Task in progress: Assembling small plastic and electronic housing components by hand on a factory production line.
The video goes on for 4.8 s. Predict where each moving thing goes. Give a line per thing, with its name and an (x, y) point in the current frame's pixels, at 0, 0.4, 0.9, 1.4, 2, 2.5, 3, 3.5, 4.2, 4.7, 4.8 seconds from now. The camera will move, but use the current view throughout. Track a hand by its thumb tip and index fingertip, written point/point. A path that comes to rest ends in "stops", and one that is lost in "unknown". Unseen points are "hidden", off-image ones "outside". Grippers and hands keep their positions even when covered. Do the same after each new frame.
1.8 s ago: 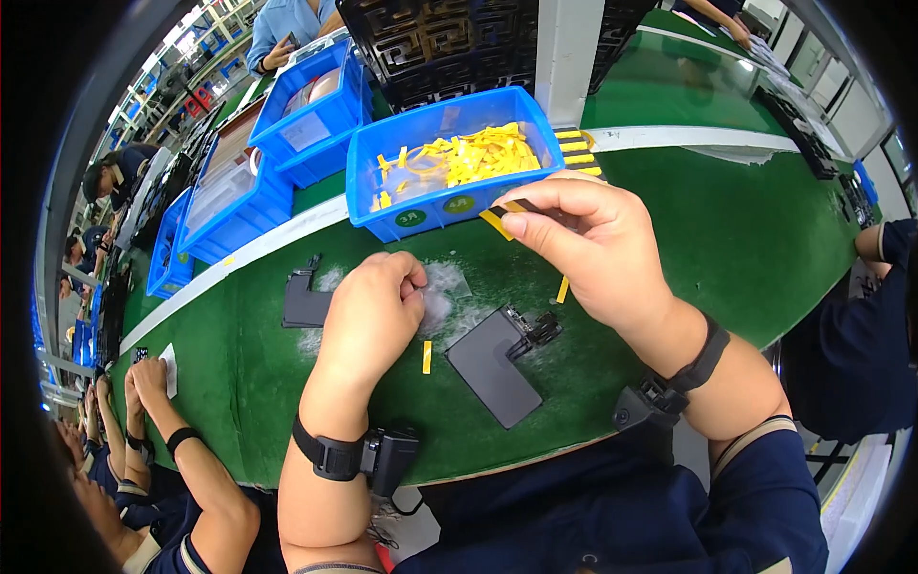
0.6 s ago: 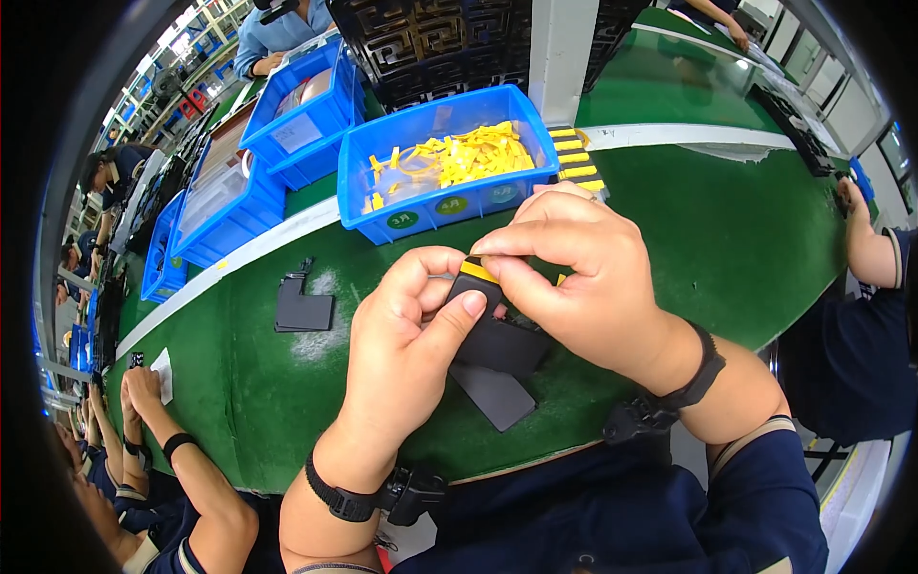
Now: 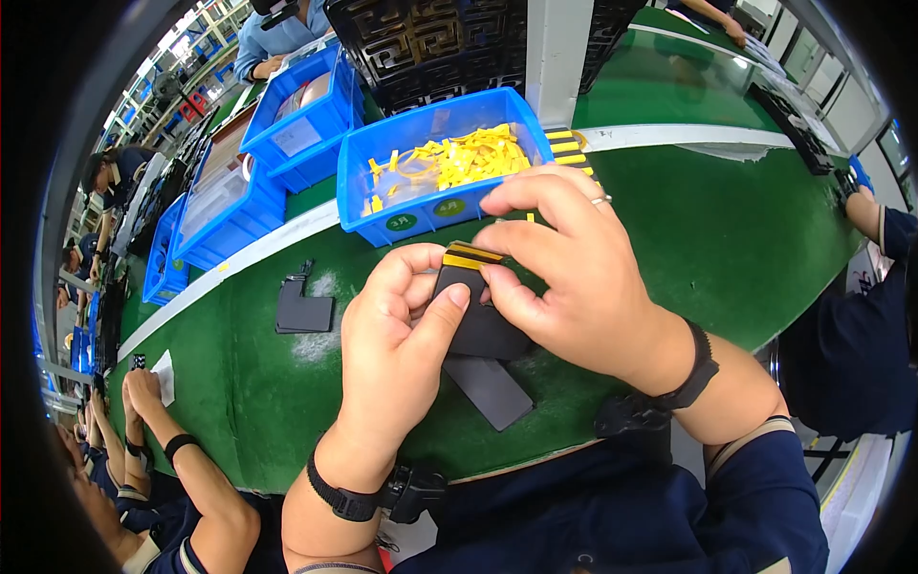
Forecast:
black L-shaped battery: (476, 323) (474, 322) (471, 318) (469, 307) (458, 296) (473, 310) (392, 298) (339, 290) (297, 310) stops
black L-shaped battery: (491, 387) (491, 387) (491, 387) (491, 387) (491, 387) (491, 387) (491, 387) (491, 387) (491, 387) (494, 357) (487, 344)
short yellow-and-black adhesive strip sheet: (473, 253) (475, 265) (478, 283) (470, 239) (477, 251) (489, 224) (487, 203) (498, 214) (466, 251) (472, 245) (476, 246)
left hand: (463, 286)/(453, 255) (461, 289)/(460, 259) (475, 301)/(453, 232) (459, 286)/(449, 241) (446, 277)/(430, 240) (461, 287)/(451, 249) unknown
right hand: (502, 267)/(494, 249) (507, 266)/(503, 260) (493, 285)/(495, 268) (503, 247)/(505, 233) (500, 253)/(499, 237) (505, 221)/(497, 210) (502, 228)/(496, 217) (513, 219)/(484, 190) (486, 250)/(482, 240) (497, 243)/(485, 229) (497, 247)/(483, 231)

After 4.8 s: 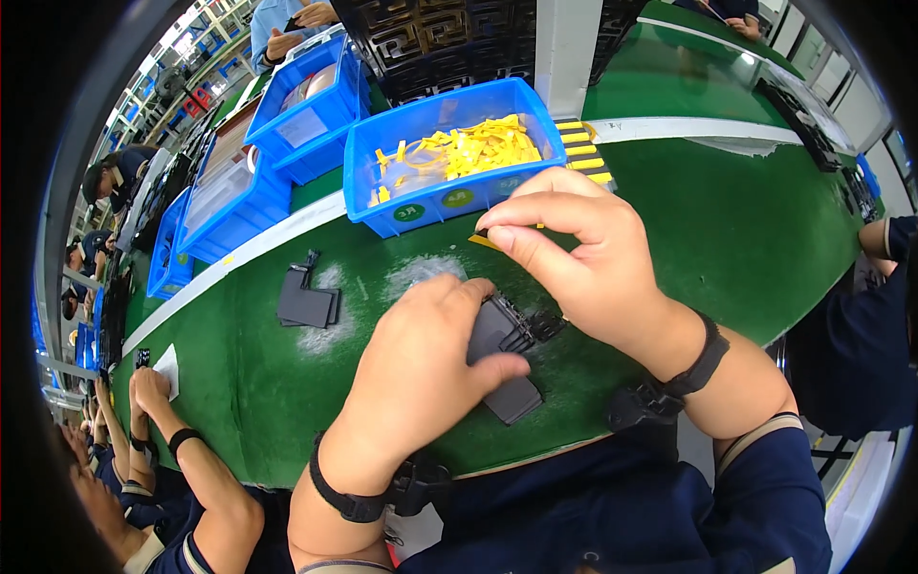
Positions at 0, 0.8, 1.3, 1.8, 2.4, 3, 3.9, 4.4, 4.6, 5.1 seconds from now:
black L-shaped battery: (495, 337) (494, 328) (485, 314) (469, 312) (484, 295) (469, 289) (486, 302) (300, 307) stops
short yellow-and-black adhesive strip sheet: (483, 238) (483, 262) hidden hidden hidden hidden hidden hidden hidden hidden
left hand: (511, 366)/(487, 286) (485, 293)/(475, 264) (463, 284)/(455, 250) (463, 278)/(454, 243) (461, 274)/(453, 231) (452, 266)/(438, 231) (465, 278)/(455, 240) (292, 253)/(279, 230) (444, 274)/(444, 242) (409, 290)/(404, 269)
right hand: (505, 240)/(491, 223) (505, 256)/(500, 241) (503, 262)/(503, 247) (497, 283)/(494, 278) (520, 230)/(521, 221) (522, 225)/(510, 206) (504, 222)/(494, 215) (498, 249)/(471, 179) (480, 279)/(446, 202) (581, 152)/(605, 161)

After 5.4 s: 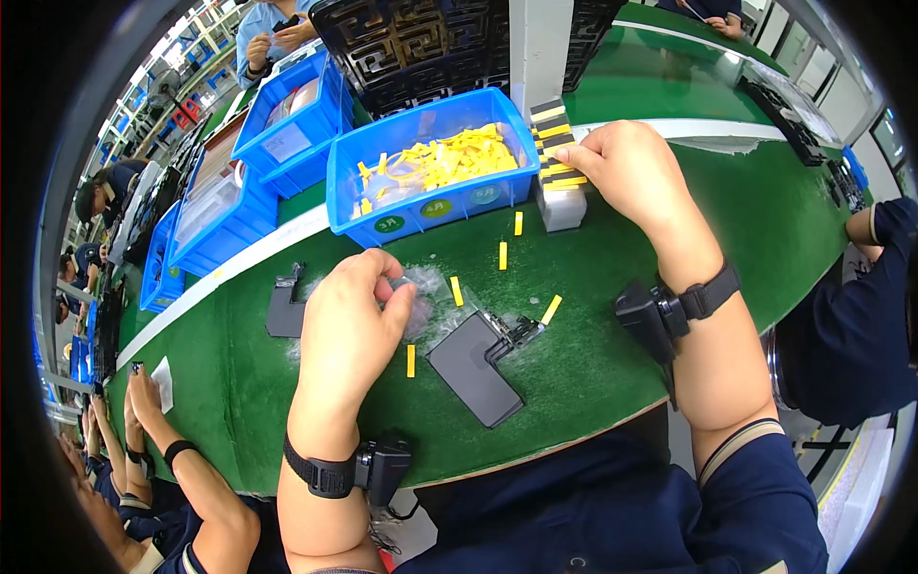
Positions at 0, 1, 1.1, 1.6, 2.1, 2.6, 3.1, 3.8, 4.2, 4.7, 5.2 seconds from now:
black L-shaped battery: (472, 364) (472, 364) (472, 364) (473, 340) (476, 329) (466, 329) (449, 316) (447, 321) (453, 313) (454, 308) (443, 299)
long yellow-and-black adhesive strip sheet: (554, 139) (506, 202) (510, 200) (510, 235) (505, 255) (501, 305) (483, 326) (502, 331) (516, 303) (524, 262) (506, 282)
left hand: (403, 296)/(390, 281) (400, 293)/(396, 283) (409, 305)/(402, 286) (468, 316)/(458, 284) (466, 295)/(456, 269) (463, 298)/(453, 269) (443, 287)/(436, 259) (438, 280)/(431, 248) (453, 297)/(430, 241) (437, 284)/(425, 242) (426, 272)/(416, 247)
right hand: (564, 154)/(584, 160) (474, 223)/(465, 216) (471, 226)/(463, 216) (476, 258)/(466, 240) (476, 266)/(476, 245) (479, 270)/(476, 248) (490, 280)/(475, 260) (466, 311)/(457, 294) (473, 284)/(465, 273) (481, 250)/(480, 237) (494, 253)/(498, 243)

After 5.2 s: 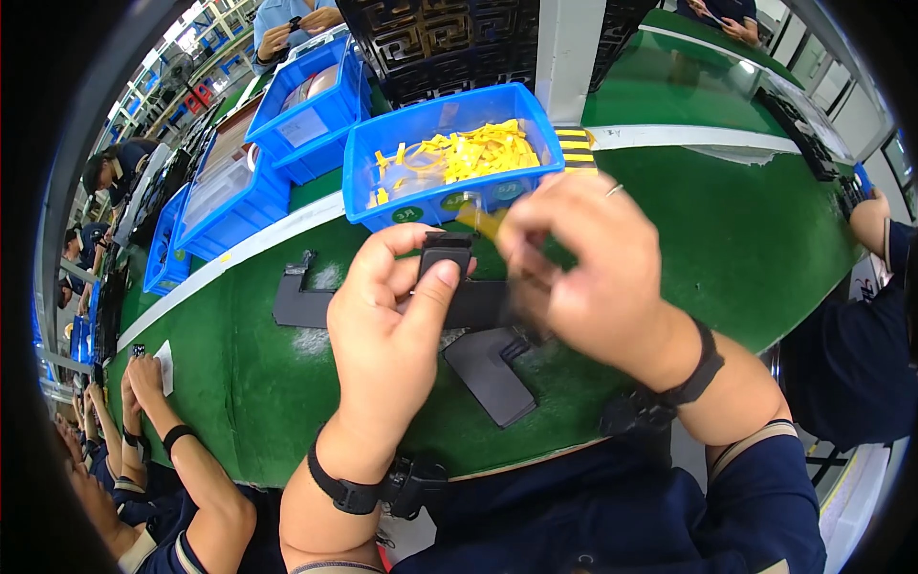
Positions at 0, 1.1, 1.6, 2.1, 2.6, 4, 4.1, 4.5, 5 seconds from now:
black L-shaped battery: (465, 294) (475, 303) (306, 299) stops
black L-shaped battery: (488, 370) (488, 370) (488, 370) (488, 370) (488, 370) (491, 332) (493, 332) (478, 321) (471, 312)
long yellow-and-black adhesive strip sheet: (528, 280) (522, 170) (513, 175) (485, 218) (534, 216) (502, 255) (501, 256) (483, 264) (510, 286)
left hand: (447, 265)/(437, 239) (444, 263)/(447, 244) (285, 245)/(286, 237) (448, 272)/(440, 233) (453, 324)/(440, 273) (481, 293)/(470, 266) (481, 292)/(469, 265) (462, 279)/(455, 252) (458, 276)/(450, 241)
right hand: (517, 249)/(523, 239) (507, 229)/(497, 220) (521, 221)/(488, 190) (489, 265)/(480, 162) (511, 236)/(507, 194) (503, 262)/(497, 246) (502, 265)/(498, 245) (506, 270)/(499, 250) (499, 281)/(495, 271)

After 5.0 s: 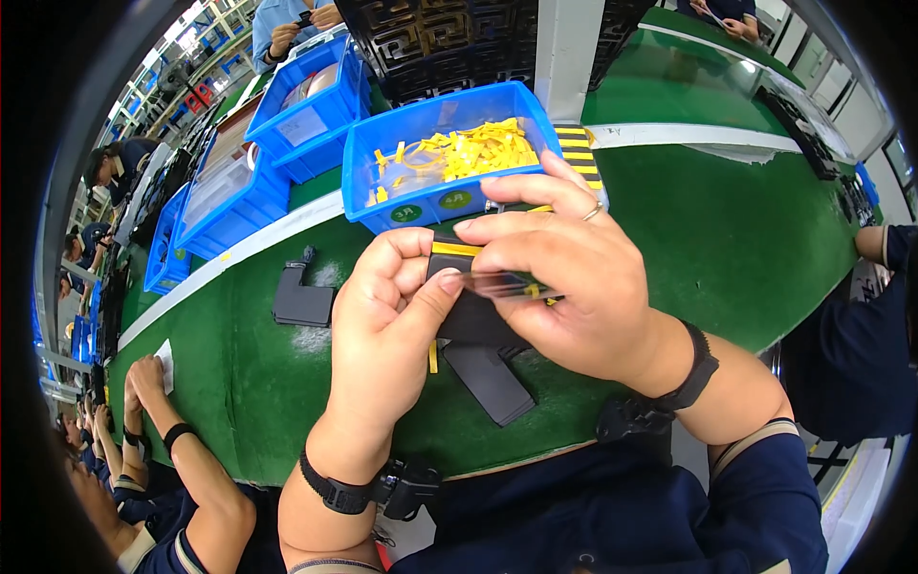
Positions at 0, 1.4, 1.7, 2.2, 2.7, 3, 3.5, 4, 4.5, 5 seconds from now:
black L-shaped battery: (468, 310) (467, 303) (477, 306) (473, 304) (472, 306) (313, 299) (303, 301) stops
black L-shaped battery: (489, 380) (489, 380) (489, 380) (489, 380) (489, 380) (489, 380) (489, 380) (489, 380) (479, 326) (488, 326)
long yellow-and-black adhesive strip sheet: (508, 284) (522, 168) (526, 165) (526, 161) (507, 182) (491, 211) (489, 232) (504, 228) (498, 246) (495, 258)
left hand: (455, 274)/(448, 240) (443, 265)/(448, 244) (447, 268)/(453, 246) (444, 266)/(450, 244) (444, 263)/(448, 241) (291, 251)/(290, 237) (450, 276)/(440, 241) (456, 332)/(440, 280) (476, 292)/(466, 264) (479, 292)/(469, 262)
right hand: (497, 279)/(492, 269) (527, 215)/(506, 176) (520, 218)/(500, 182) (509, 223)/(499, 199) (503, 229)/(492, 218) (501, 230)/(485, 169) (476, 257)/(468, 205) (493, 240)/(484, 217) (494, 251)/(487, 235) (505, 254)/(492, 241)

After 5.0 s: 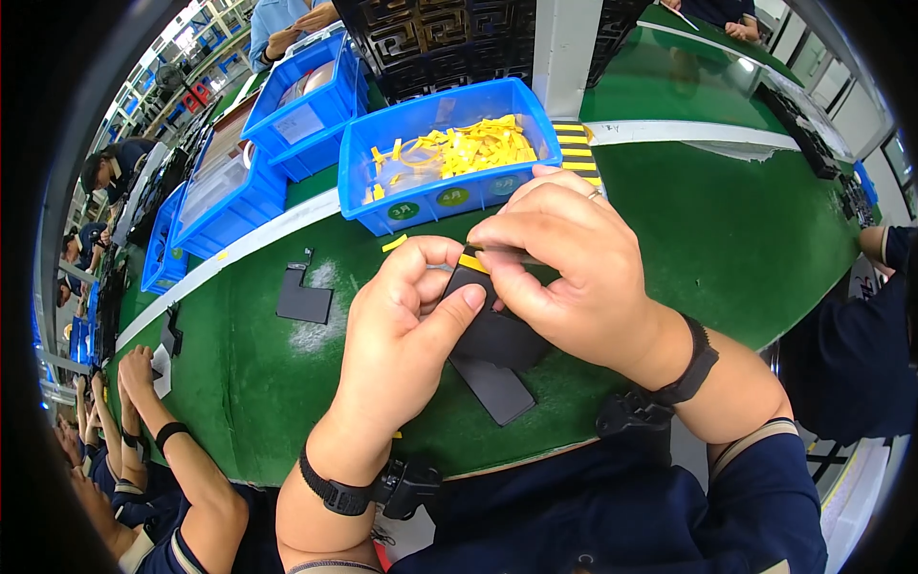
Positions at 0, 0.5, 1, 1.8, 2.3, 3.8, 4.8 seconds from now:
black L-shaped battery: (488, 324) (480, 316) (463, 310) (466, 300) (461, 296) (467, 297) (294, 298)
long yellow-and-black adhesive strip sheet: (495, 255) (483, 241) (491, 288) (496, 229) hidden (504, 192) (475, 259)
left hand: (478, 290)/(468, 259) (463, 275)/(455, 247) (457, 273)/(450, 242) (452, 269)/(446, 232) (437, 261)/(437, 234) (445, 265)/(444, 239) (444, 281)/(443, 244)
right hand: (504, 251)/(491, 238) (501, 259)/(500, 232) (497, 279)/(492, 274) (495, 244)/(502, 235) (528, 201)/(519, 178) (499, 224)/(492, 212) (484, 262)/(471, 249)

